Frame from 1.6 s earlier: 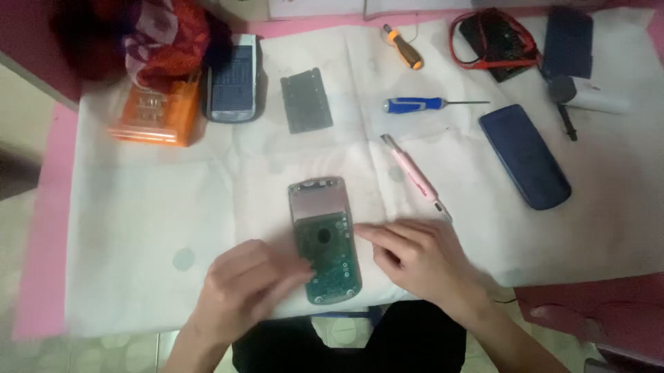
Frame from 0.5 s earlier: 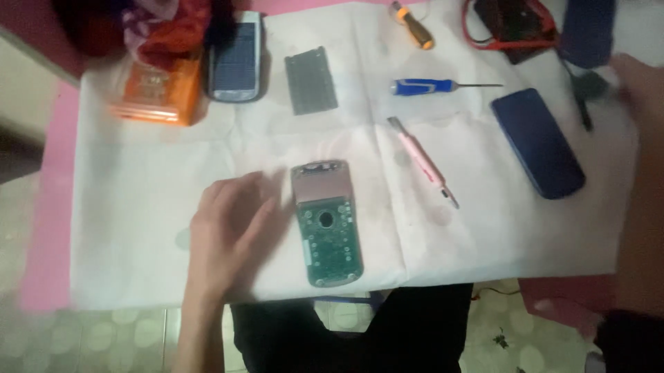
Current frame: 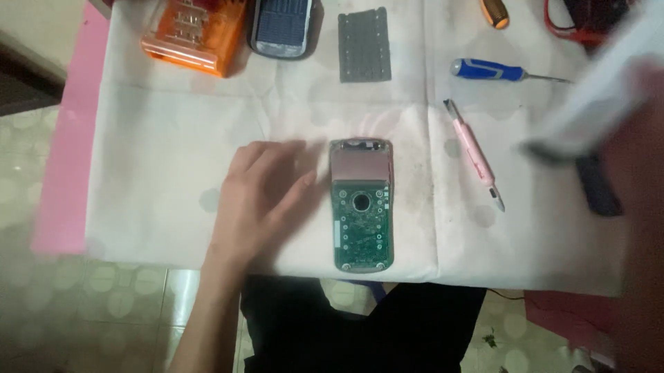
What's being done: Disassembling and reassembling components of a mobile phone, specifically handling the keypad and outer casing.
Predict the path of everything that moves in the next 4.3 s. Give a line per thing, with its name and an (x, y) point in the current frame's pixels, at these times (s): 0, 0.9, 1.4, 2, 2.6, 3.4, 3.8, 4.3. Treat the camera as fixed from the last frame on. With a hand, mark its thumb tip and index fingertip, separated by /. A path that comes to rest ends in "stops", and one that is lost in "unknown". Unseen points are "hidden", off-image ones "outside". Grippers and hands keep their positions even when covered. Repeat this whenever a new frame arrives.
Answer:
white cleaning brush: (602, 93) (382, 142) (392, 179) (377, 250) (347, 283) (334, 364) (391, 358) (349, 327)
left hand: (312, 177)/(303, 146) (308, 178)/(293, 139) (308, 178)/(294, 141) (307, 181)/(295, 144) (307, 180)/(299, 150) (308, 186)/(303, 161) stops
right hand: (576, 91)/(583, 87) (376, 154)/(396, 110) (385, 202)/(395, 147) (411, 247)/(388, 218) (418, 253)/(381, 235) (395, 342)/(371, 334) (466, 324)/(440, 281) (437, 306)/(394, 272)

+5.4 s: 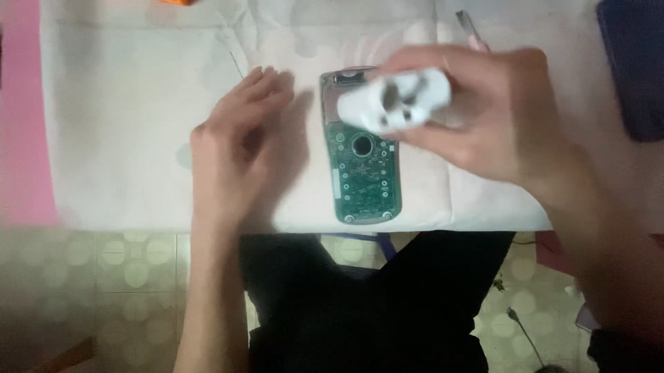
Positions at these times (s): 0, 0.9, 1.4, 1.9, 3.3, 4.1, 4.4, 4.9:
white cleaning brush: (392, 102) (491, 238) (488, 164) (431, 43) (403, 40) (448, 39) (510, 76) (482, 198)
left hand: (302, 113)/(296, 87) (301, 113)/(301, 95) (295, 112)/(297, 86) (295, 117)/(290, 77) (293, 120)/(291, 81) (291, 124)/(290, 84) (292, 124)/(290, 81) (290, 131)/(292, 86)
right hand: (386, 140)/(385, 82) (509, 261)/(460, 199) (485, 192)/(463, 143) (429, 33)/(452, 29) (395, 68)/(410, 34) (424, 77)/(449, 55) (469, 120)/(540, 126) (472, 215)/(482, 165)

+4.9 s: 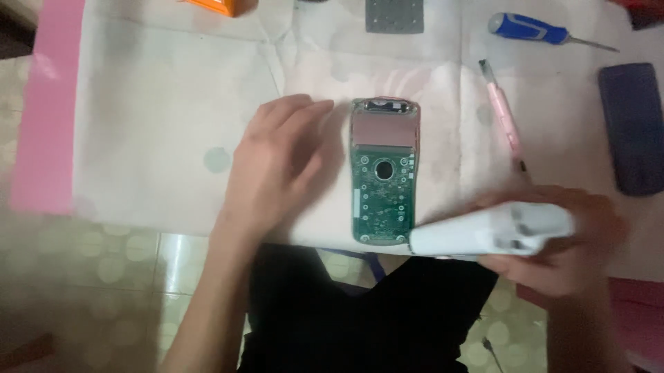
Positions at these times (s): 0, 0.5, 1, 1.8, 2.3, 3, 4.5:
white cleaning brush: (490, 230) (481, 227) (448, 237) (390, 101) (372, 156) (417, 123) (343, 17)
left hand: (322, 149)/(329, 107) (335, 138)/(336, 108) (339, 135)/(338, 110) (321, 143)/(329, 108) (325, 141)/(325, 102) (335, 135)/(333, 93) (328, 137)/(323, 92)
right hand: (479, 245)/(492, 199) (466, 245)/(471, 205) (455, 259)/(457, 218) (379, 138)/(395, 76) (376, 177)/(377, 119) (417, 150)/(430, 95) (357, 53)/outside

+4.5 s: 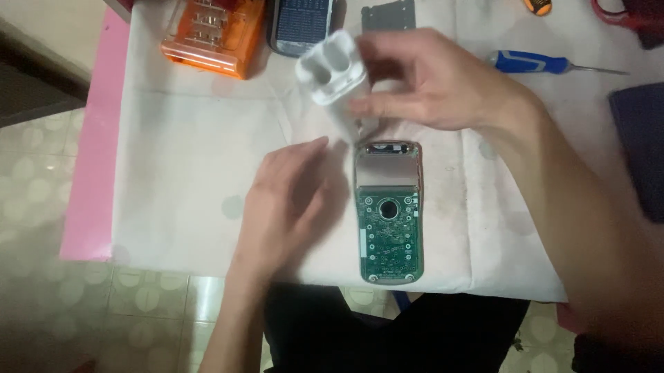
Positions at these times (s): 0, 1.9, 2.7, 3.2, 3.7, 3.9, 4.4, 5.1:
white cleaning brush: (337, 85) (644, 270) outside stops
gray rubber keypad membrane: (388, 21) (388, 21) (388, 21) (388, 21) (387, 39) (387, 40) (415, 79) (525, 197)
left hand: (332, 186)/(326, 145) (335, 181)/(334, 148) (346, 181)/(342, 159) (335, 189)/(333, 161) (326, 188)/(333, 159) (327, 189)/(335, 157) (332, 180)/(334, 152) (483, 215)/(474, 184)
right hand: (351, 114)/(323, 69) (570, 284)/(579, 238) unknown

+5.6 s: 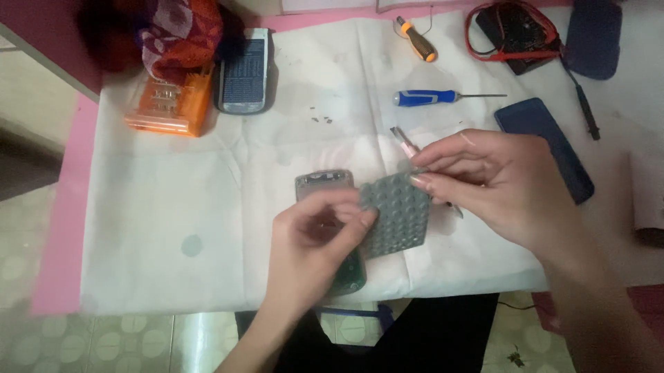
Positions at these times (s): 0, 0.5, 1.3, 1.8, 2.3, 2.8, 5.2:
white cleaning brush: (649, 197) (649, 197) (649, 197) (642, 191) (476, 149) (188, 146) hidden
gray rubber keypad membrane: (395, 214) (391, 213) (404, 223) (420, 234) (340, 237) (246, 194) (246, 194)
left hand: (369, 216)/(364, 202) (380, 220)/(378, 205) (398, 223)/(398, 214) (416, 235)/(418, 225) (318, 234)/(317, 225) (201, 189)/(205, 183) (231, 237)/(225, 236)
right hand: (419, 188)/(417, 165) (445, 198)/(463, 205) (626, 188)/outside (631, 186)/(647, 183) (510, 133)/(541, 94) (239, 138)/(244, 110) unknown

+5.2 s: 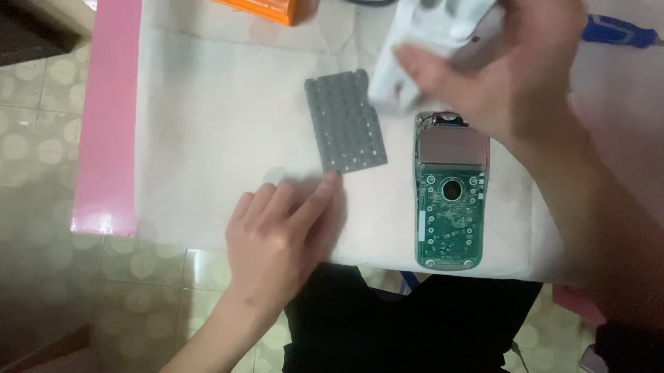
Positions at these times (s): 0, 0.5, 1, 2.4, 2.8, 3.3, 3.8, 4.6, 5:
white cleaning brush: hidden (411, 45) (439, 49) (530, 43) (441, 45) (466, 79) (367, 92) (435, 16) (403, 48)
gray rubber keypad membrane: (345, 121) (345, 121) (345, 121) (345, 121) (345, 121) (345, 121) (345, 121) (358, 141) (360, 142)
left hand: (334, 186)/(330, 184) (334, 187)/(331, 184) (326, 189)/(332, 182) (286, 196)/(277, 204) (359, 220)/(343, 196) (355, 221)/(340, 196) (351, 217)/(344, 196) (332, 192)/(317, 169) (330, 170)/(306, 144)

